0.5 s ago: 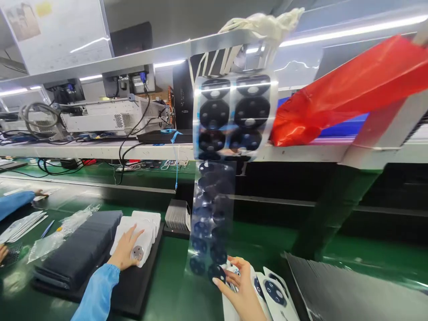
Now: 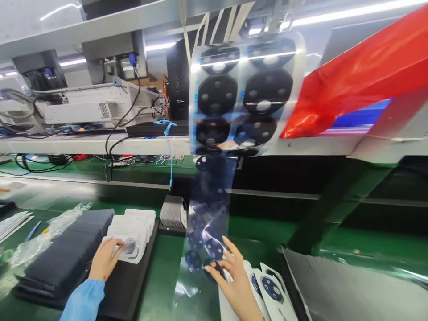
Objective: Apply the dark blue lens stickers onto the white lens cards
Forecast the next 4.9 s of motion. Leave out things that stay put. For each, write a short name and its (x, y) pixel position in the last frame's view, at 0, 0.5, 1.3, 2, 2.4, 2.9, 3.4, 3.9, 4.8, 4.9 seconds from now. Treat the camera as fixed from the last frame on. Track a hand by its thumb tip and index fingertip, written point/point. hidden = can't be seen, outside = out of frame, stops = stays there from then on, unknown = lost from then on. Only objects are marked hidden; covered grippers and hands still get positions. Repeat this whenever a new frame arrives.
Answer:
white lens card: (122, 248) (180, 283) (196, 295) (192, 289) (188, 285) (201, 290) (207, 294) (209, 295) stops
clear film strip of lens stickers: (209, 218) (211, 211) (213, 209) (215, 202) (212, 202) (215, 193) stops
left hand: (126, 245)/(124, 242) (190, 260)/(193, 253) (205, 284)/(207, 279) (197, 272)/(199, 263) (194, 262)/(196, 255) (197, 268)/(197, 257) (202, 272)/(204, 262) stops
right hand: (210, 263)/(218, 240) (209, 278)/(208, 248) (214, 275)/(216, 268) (214, 270)/(210, 258) (211, 277)/(207, 276) (213, 267)/(215, 269) (208, 269)/(211, 271) stops

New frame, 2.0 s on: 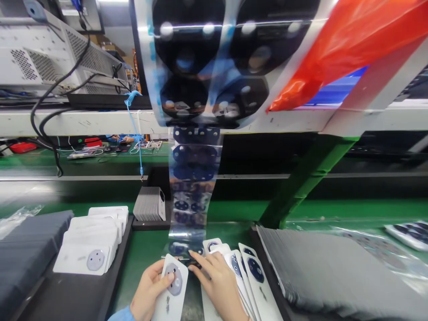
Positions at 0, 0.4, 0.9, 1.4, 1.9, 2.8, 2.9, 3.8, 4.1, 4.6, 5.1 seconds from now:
white lens card: (169, 296) (165, 292) (180, 293) (187, 297) (188, 298) (188, 301) (187, 299) (188, 300) (188, 299) (187, 306) (187, 305)
dark blue lens sticker: (192, 261) (192, 266) (191, 274) (186, 271) (186, 270) (185, 271) (185, 271) (185, 271) (186, 271) (182, 275) (182, 276)
clear film strip of lens stickers: (193, 192) (189, 191) (192, 181) stops
left hand: (174, 275)/(177, 261) (171, 264)/(174, 253) (174, 269)/(175, 256) (180, 273)/(183, 259) (180, 275)/(182, 259) (178, 272)/(181, 259) (178, 273)/(181, 259) (180, 273)/(182, 258) (180, 273)/(182, 259) (179, 271)/(177, 274) (178, 271)/(173, 276)
right hand: (193, 266)/(189, 253) (191, 274)/(186, 275) (192, 265)/(195, 266) (188, 266)/(191, 266) (188, 265)/(191, 265) (188, 266)/(191, 267) (188, 266)/(191, 267) (187, 266)/(190, 267) (187, 265)/(190, 266) (186, 270)/(187, 274) (185, 270)/(189, 268)

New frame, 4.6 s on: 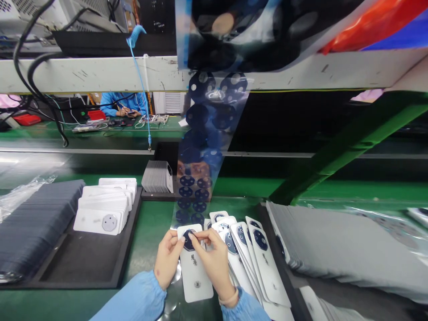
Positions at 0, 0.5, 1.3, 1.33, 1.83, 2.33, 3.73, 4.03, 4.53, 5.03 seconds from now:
white lens card: (195, 264) (195, 264) (200, 261) (200, 261) (206, 262) (200, 264) (248, 261) (270, 262) (275, 263) (275, 263)
white lens card: (98, 221) (98, 221) (98, 221) (98, 221) (98, 221) (98, 221) (98, 221) (98, 221) (90, 222) (156, 248)
dark blue lens sticker: (190, 240) (190, 241) (195, 238) (196, 239) (199, 241) (193, 237) (241, 239) (262, 245) (265, 247) (265, 247)
clear film strip of lens stickers: (204, 150) (204, 150) (204, 150) (204, 150) (204, 150) (204, 150) (204, 150) (204, 150) (204, 150) (198, 173)
left hand: (187, 237)/(184, 238) (186, 236)/(181, 240) (189, 243)/(187, 237) (190, 244)/(188, 238) (194, 248)/(191, 242) (189, 241)/(186, 232) (171, 257)/(176, 230) (106, 228)/(111, 210) (100, 218)/(95, 213) (162, 218)/(161, 226)
right hand: (193, 235)/(194, 239) (193, 235)/(196, 234) (189, 238)/(192, 231) (189, 238)/(192, 232) (195, 231)/(194, 233) (198, 232)/(190, 229) (236, 260)/(243, 238) (245, 254)/(249, 239) (187, 244)/(180, 233) (186, 237)/(182, 222)

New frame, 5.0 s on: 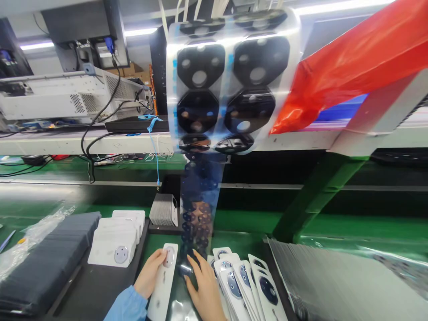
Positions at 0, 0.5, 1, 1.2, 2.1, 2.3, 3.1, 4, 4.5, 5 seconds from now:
white lens card: (163, 282) (172, 289) (166, 292) (163, 290) (204, 281) (200, 279) (196, 271) (197, 272) (197, 271) (200, 267)
dark blue lens sticker: (187, 267) (187, 269) (188, 270) (187, 271) (203, 259) (201, 259) (200, 256) (200, 253) (199, 251) (199, 247)
clear film strip of lens stickers: (200, 210) (206, 209) (202, 207) (200, 206) (203, 193) stops
left hand: (168, 251)/(168, 259) (183, 265)/(185, 272) (179, 265)/(187, 262) (178, 261)/(184, 257) (195, 259)/(194, 239) (193, 260)/(193, 241) (192, 256)/(194, 239) (192, 257)/(196, 239) (195, 255)/(196, 241) (198, 255)/(192, 243)
right hand: (191, 273)/(187, 257) (191, 277)/(186, 257) (195, 275)/(188, 267) (191, 280)/(184, 278) (207, 251)/(216, 263) (204, 252)/(213, 264) (204, 253)/(213, 264) (203, 251)/(212, 261) (202, 251)/(209, 261) (198, 250)/(223, 226)

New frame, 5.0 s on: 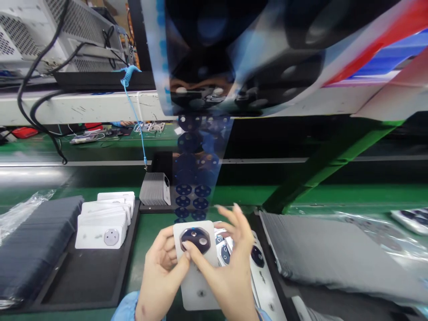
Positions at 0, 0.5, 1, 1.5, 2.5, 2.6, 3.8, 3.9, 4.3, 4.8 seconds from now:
white lens card: (198, 267) (198, 262) (196, 279) (198, 277) (252, 261) (253, 261) (257, 268) stops
white lens card: (99, 236) (99, 236) (99, 236) (99, 236) (96, 238) (96, 237) (150, 262) (152, 263) (154, 267) (153, 276)
dark blue lens sticker: (195, 241) (198, 245) (193, 247) (195, 247) (248, 244) (248, 243) (252, 247) stops
clear film strip of lens stickers: (199, 171) (199, 171) (199, 171) (199, 171) (199, 171) (199, 171) (199, 171) (199, 171) (197, 189) (195, 187)
left hand: (195, 247)/(185, 231) (201, 249)/(189, 236) (199, 254)/(185, 230) (195, 249)/(188, 232) (110, 242)/(112, 224) (112, 242)/(109, 224) (167, 237)/(172, 232) (169, 243)/(175, 238) (165, 252)/(179, 239) (172, 269)/(185, 247)
right hand: (193, 239)/(223, 210) (193, 237)/(199, 246) (202, 238)/(191, 231) (195, 239)/(193, 236) (252, 232)/(247, 227) (252, 235)/(246, 227) (201, 240)/(202, 230) (199, 241)/(201, 227) (190, 246)/(184, 238) (193, 249)/(190, 255)

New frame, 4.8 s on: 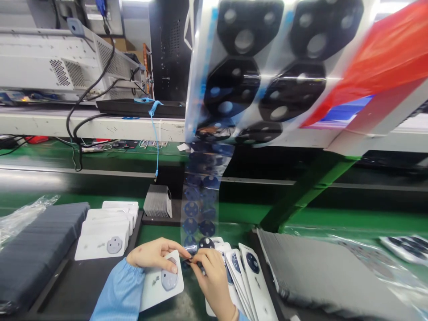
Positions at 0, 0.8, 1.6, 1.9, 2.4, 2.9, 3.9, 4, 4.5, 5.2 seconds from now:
white lens card: (159, 282) (172, 271) (188, 271) (186, 267) (184, 267) (184, 263) (191, 265) (191, 263) (190, 266) (193, 272)
dark blue lens sticker: (195, 261) (193, 257) (189, 259) (189, 258) (188, 259) (191, 256) (188, 254) (189, 256) (190, 261) (187, 257)
clear film strip of lens stickers: (202, 198) (204, 184) stops
left hand: (178, 274)/(190, 255) (172, 228)/(179, 227) (177, 236)/(188, 233) (178, 236)/(188, 235) (177, 236)/(188, 235) (186, 253)/(190, 232) (184, 250)/(183, 228) (187, 252)/(186, 231) (190, 255)/(189, 238) (187, 258)/(179, 234)
right hand: (196, 259)/(194, 265) (195, 252)/(206, 254) (192, 250)/(206, 261) (191, 250)/(205, 261) (191, 250)/(204, 262) (189, 253)/(203, 257) (194, 238)/(194, 250) (189, 241)/(194, 251) (187, 247)/(189, 254) (194, 250)/(185, 242)

